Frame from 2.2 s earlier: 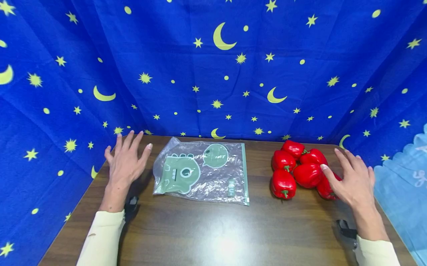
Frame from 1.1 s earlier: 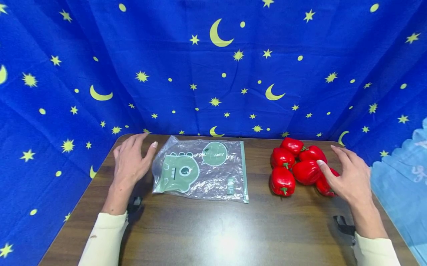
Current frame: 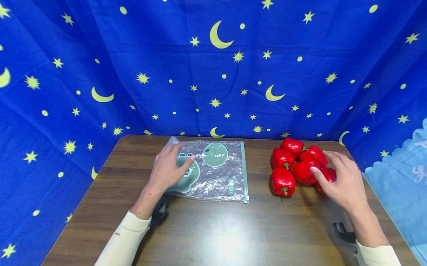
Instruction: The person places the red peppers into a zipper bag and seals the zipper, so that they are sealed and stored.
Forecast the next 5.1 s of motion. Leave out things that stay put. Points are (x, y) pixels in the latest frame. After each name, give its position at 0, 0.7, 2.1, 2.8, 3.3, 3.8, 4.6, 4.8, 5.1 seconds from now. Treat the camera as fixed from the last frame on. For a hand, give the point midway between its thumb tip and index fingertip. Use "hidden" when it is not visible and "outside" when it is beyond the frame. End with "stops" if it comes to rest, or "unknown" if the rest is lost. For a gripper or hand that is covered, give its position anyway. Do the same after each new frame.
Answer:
left hand: (187, 150) (210, 159) (239, 168) (243, 167) (245, 167) (243, 169) (240, 170) stops
right hand: (318, 162) (316, 167) (311, 169) (306, 171) (304, 172) (305, 173) (305, 173) (305, 175) (306, 177)

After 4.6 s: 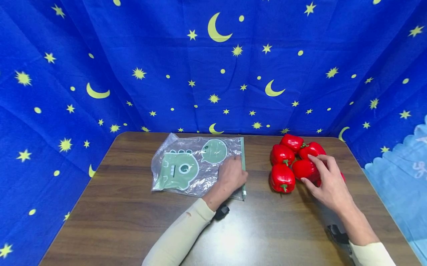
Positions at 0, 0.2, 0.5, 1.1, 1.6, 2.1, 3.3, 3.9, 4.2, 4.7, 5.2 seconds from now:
red bell pepper: (306, 169) (307, 171) (308, 172) (310, 168) (308, 163) (290, 157) (261, 155) (254, 157) (255, 156) (251, 158) (247, 157)
left hand: (239, 167) (238, 167) (237, 165) (233, 163) (233, 162) (233, 163) (233, 163) (235, 162) (233, 161) stops
right hand: (304, 170) (305, 172) (306, 174) (310, 170) (308, 164) (291, 160) (260, 157) (254, 158) (254, 158) (250, 161) (242, 159)

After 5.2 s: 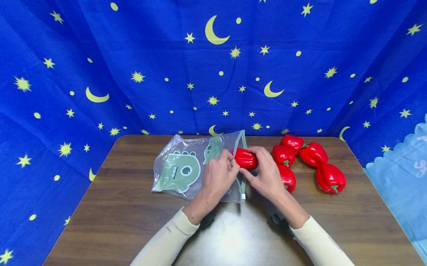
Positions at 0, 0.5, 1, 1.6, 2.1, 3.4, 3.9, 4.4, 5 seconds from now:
red bell pepper: (246, 159) (237, 157) (233, 158) (224, 154) stops
left hand: (231, 160) (230, 160) (228, 158) (222, 152) stops
right hand: (242, 160) (234, 157) (235, 156) (250, 164) (276, 173) (278, 182) stops

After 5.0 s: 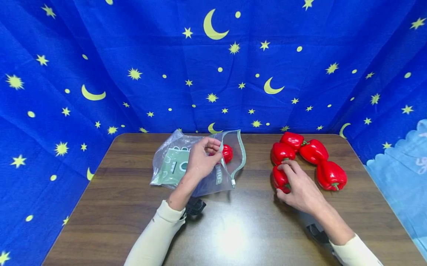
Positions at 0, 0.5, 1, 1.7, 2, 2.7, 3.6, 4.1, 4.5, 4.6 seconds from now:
red bell pepper: (282, 177) (280, 172) (275, 167) (260, 161) (252, 159) (239, 161) (229, 157) (224, 156) stops
right hand: (277, 180) (276, 176) (271, 171) (257, 163) (250, 162) (237, 160) (233, 153) (246, 149) (262, 145) (266, 144)

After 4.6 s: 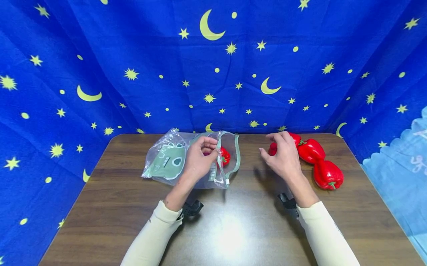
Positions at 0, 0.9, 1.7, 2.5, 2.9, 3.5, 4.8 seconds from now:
red bell pepper: (278, 153) (278, 153) (279, 154) (275, 156) (267, 154) (257, 152) (233, 159)
right hand: (263, 144) (273, 147) (275, 151) (272, 154) (266, 151) (257, 151) (233, 160)

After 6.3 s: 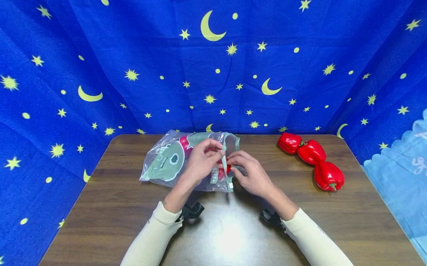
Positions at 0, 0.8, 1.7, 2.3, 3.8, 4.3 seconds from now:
right hand: (228, 167) (258, 147) (302, 139) (311, 149) (319, 173) (321, 174)

